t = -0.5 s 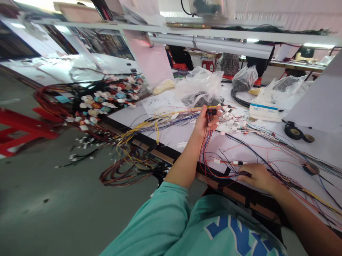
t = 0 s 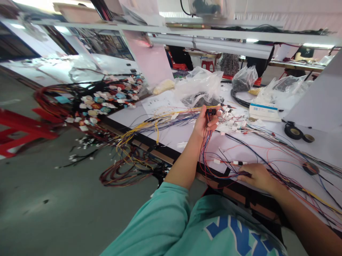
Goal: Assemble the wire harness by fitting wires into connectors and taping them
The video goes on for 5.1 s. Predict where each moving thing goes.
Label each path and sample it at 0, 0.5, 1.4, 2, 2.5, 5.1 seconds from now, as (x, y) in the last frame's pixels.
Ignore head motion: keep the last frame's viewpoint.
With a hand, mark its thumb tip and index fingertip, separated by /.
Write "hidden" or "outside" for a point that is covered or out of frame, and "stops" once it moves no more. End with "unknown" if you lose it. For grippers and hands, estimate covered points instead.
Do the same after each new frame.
right hand: (236, 178)/(238, 176) (236, 177)/(238, 175) (236, 178)/(238, 175) (235, 178)/(238, 175) (235, 178)/(238, 174) (284, 165)/(275, 159)

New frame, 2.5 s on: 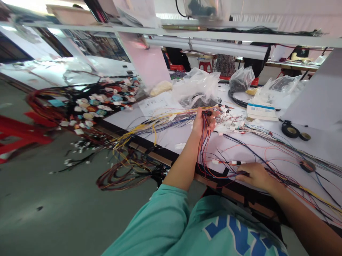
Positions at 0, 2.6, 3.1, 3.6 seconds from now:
right hand: (234, 178)/(237, 174) (282, 163)/(273, 158) (263, 158)/(257, 152) (261, 163)/(255, 160)

